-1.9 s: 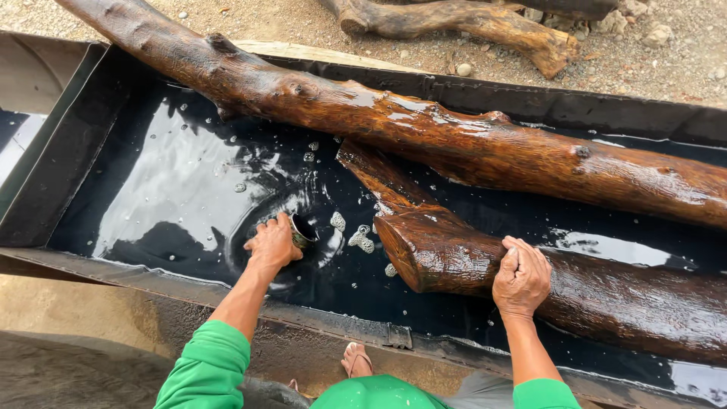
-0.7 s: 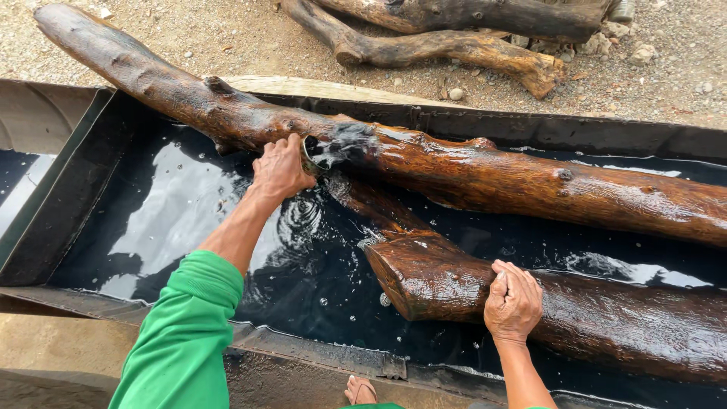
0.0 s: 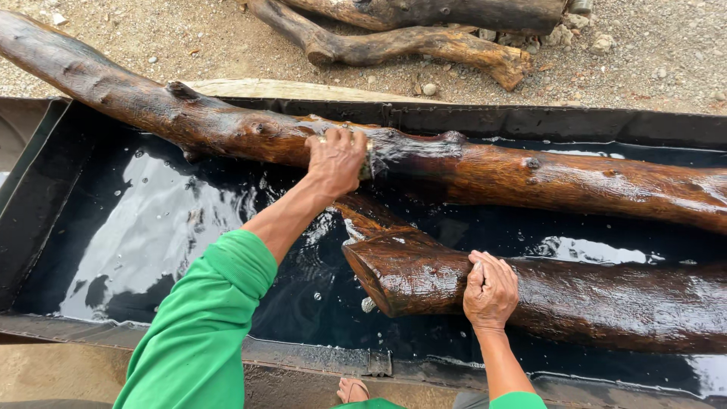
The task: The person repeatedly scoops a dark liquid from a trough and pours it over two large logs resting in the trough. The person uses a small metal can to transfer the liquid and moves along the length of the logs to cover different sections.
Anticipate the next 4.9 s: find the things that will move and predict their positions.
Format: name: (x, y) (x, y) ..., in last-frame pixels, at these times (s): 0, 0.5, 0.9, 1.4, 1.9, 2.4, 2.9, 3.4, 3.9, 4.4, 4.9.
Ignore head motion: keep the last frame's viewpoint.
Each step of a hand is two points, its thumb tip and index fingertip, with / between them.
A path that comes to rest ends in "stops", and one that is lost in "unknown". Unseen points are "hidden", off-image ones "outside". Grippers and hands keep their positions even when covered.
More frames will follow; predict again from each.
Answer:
small metal can: (357, 159) (342, 195) (242, 316) (208, 279) (150, 261) (88, 125) (26, 148) (20, 249) outside outside outside
left hand: (349, 175)/(357, 133) (343, 230)/(331, 176) (244, 341)/(226, 307) (208, 307)/(188, 269) (170, 273)/(138, 233) (91, 164)/(68, 106) (26, 188)/(28, 110) (35, 248)/(27, 211) outside outside outside
right hand: (478, 257)/(472, 251) (477, 313)/(468, 302) (470, 342)/(461, 329) (452, 257)/(443, 250) (410, 272)/(405, 264) (288, 268)/(291, 261) (118, 336)/(136, 320) outside outside outside/(23, 375) (11, 373)/(40, 357)

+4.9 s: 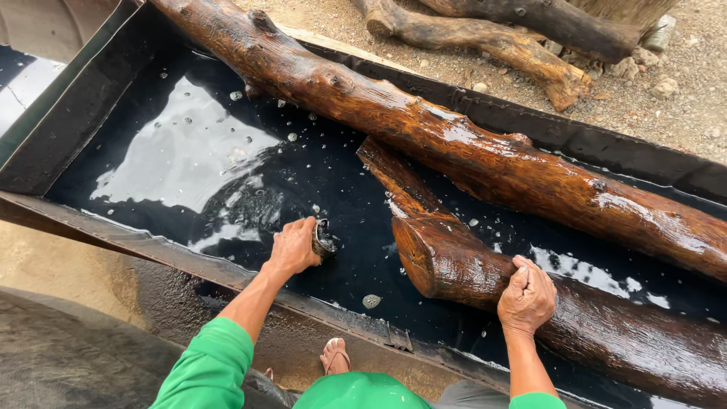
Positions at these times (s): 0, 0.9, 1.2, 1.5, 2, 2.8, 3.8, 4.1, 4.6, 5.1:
small metal can: (319, 241) (373, 279) (363, 299) (371, 317) (385, 320) (352, 269) (258, 203) (273, 193) (276, 339) (290, 403)
left hand: (320, 258)/(315, 220) (367, 309)/(368, 258) (351, 330)/(360, 277) (352, 344)/(368, 292) (365, 353)/(389, 301) (354, 293)/(341, 244) (265, 187)/(267, 157) (289, 198)/(297, 159) (275, 365)/(263, 328) outside/(272, 396)
right hand: (526, 264)/(516, 258) (513, 306)/(504, 298) (495, 320)/(488, 311) (485, 323)/(479, 314) (481, 318)/(474, 309) (481, 297)/(475, 295) (487, 331)/(480, 336) (500, 331)/(493, 332) (531, 346)/(521, 346) (534, 392)/(520, 381)

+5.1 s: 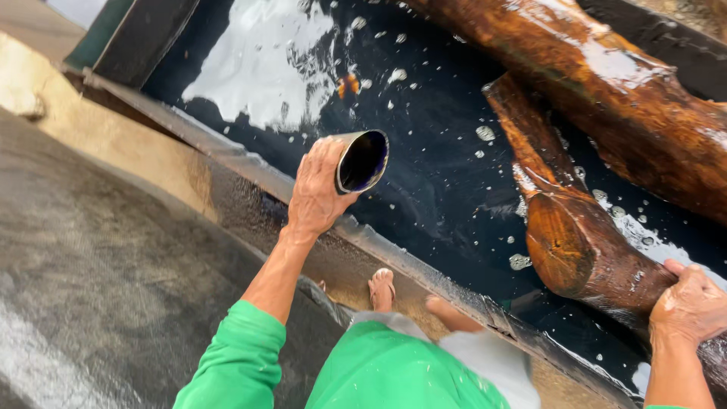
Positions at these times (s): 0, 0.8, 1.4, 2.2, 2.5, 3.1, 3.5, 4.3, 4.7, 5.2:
small metal can: (357, 161) (332, 257) (360, 336) (348, 354) (345, 357) (333, 318) (312, 304) (284, 317) (279, 325) (281, 333)
small orange leaf: (349, 85) (349, 85) (349, 85) (349, 85) (349, 85) (349, 85) (349, 85) (349, 85) (341, 303) (378, 285)
left hand: (356, 190)/(341, 137) (336, 275)/(319, 245) (359, 354)/(352, 323) (353, 366)/(339, 340) (350, 370)/(335, 342) (326, 338)/(327, 300) (308, 318)/(313, 289) (286, 332)/(278, 303) (281, 338)/(269, 311) (282, 347)/(272, 316)
right hand: (691, 268)/(667, 253) (581, 328)/(582, 331) (552, 392)/(540, 385) outside/(505, 404) outside/(502, 404) outside outside (368, 332)/(374, 328) (331, 303)/(342, 299) (363, 301)/(363, 299)

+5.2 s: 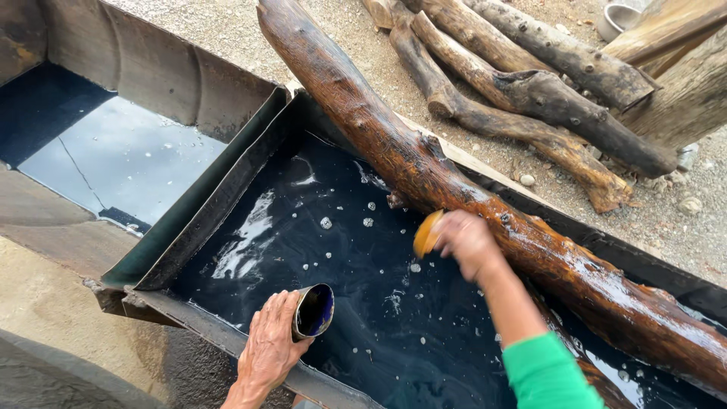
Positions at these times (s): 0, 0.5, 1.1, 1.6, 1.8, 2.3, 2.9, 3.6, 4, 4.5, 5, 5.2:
small metal can: (309, 312) (302, 321) (333, 321) (352, 338) (364, 341) (346, 287) (312, 169) (337, 189) (379, 221) (442, 268) (496, 302) (471, 301)
left hand: (310, 339)/(296, 285) (300, 348)/(287, 296) (324, 341)/(338, 297) (348, 357)/(363, 316) (364, 362)/(374, 314) (353, 310)/(350, 260) (330, 181)/(320, 127) (342, 210)/(346, 153) (381, 242)/(400, 183) (440, 291)/(480, 239) (523, 302)/(572, 295) (483, 309)/(535, 293)
right hand: (433, 223)/(432, 221) (477, 262)/(482, 249) (552, 402)/(578, 391) outside/(578, 393) outside/(580, 400) outside/(568, 391) outside/(518, 397) outside/(541, 398) outside outside outside outside

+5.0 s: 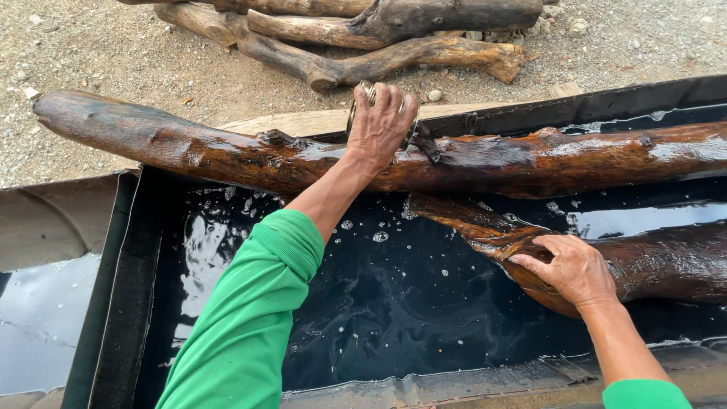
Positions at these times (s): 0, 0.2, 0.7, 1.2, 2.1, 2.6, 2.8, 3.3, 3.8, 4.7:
small metal can: (383, 118) (358, 131) (240, 294) (265, 311) (374, 189) (495, 186) (509, 207) (365, 331) (341, 364) (421, 297)
left hand: (407, 101)/(435, 53) (377, 134)/(399, 75) (244, 306)/(234, 258) (268, 326)/(264, 276) (389, 211)/(384, 151) (523, 164)/(536, 143) (525, 202)/(553, 145) (373, 344)/(375, 295) (343, 375)/(350, 327) (440, 316)/(432, 263)
right hand: (499, 249)/(526, 226) (496, 254)/(522, 231) (502, 260)/(525, 238) (506, 259)/(530, 239) (485, 274)/(513, 253) (491, 296)/(520, 277) (491, 305)/(520, 285) (500, 305)/(521, 296) (522, 298)/(532, 300) (523, 313)/(529, 316)

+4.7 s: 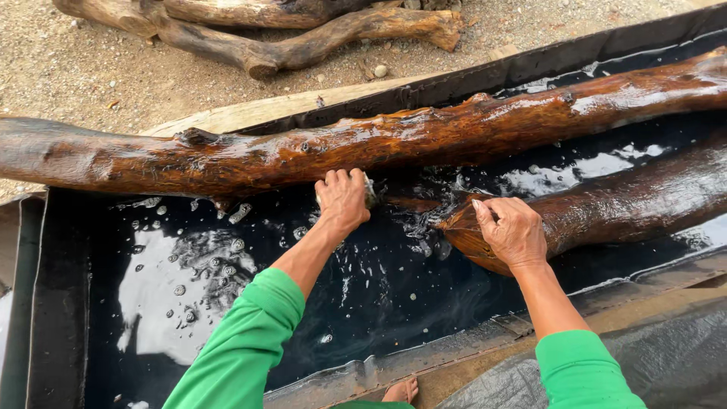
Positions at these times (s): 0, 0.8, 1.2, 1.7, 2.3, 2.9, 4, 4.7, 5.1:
small metal can: (357, 191) (384, 219) (300, 284) (348, 292) (432, 247) (470, 268) (479, 273) (410, 314) (434, 345)
left hand: (380, 208)/(364, 150) (390, 224)/(402, 175) (307, 287)/(309, 240) (363, 309)/(356, 252) (433, 270)/(452, 207) (472, 297)/(491, 227) (459, 288)/(490, 243) (431, 330)/(398, 290) (443, 360)/(429, 314)
right hand: (465, 186)/(472, 191) (466, 203)/(474, 210) (466, 210)/(475, 218) (463, 211)/(473, 223) (554, 203)/(521, 197) (510, 205)/(484, 217) (559, 231)/(499, 228) (583, 225)/(518, 230) (604, 245)/(525, 251)

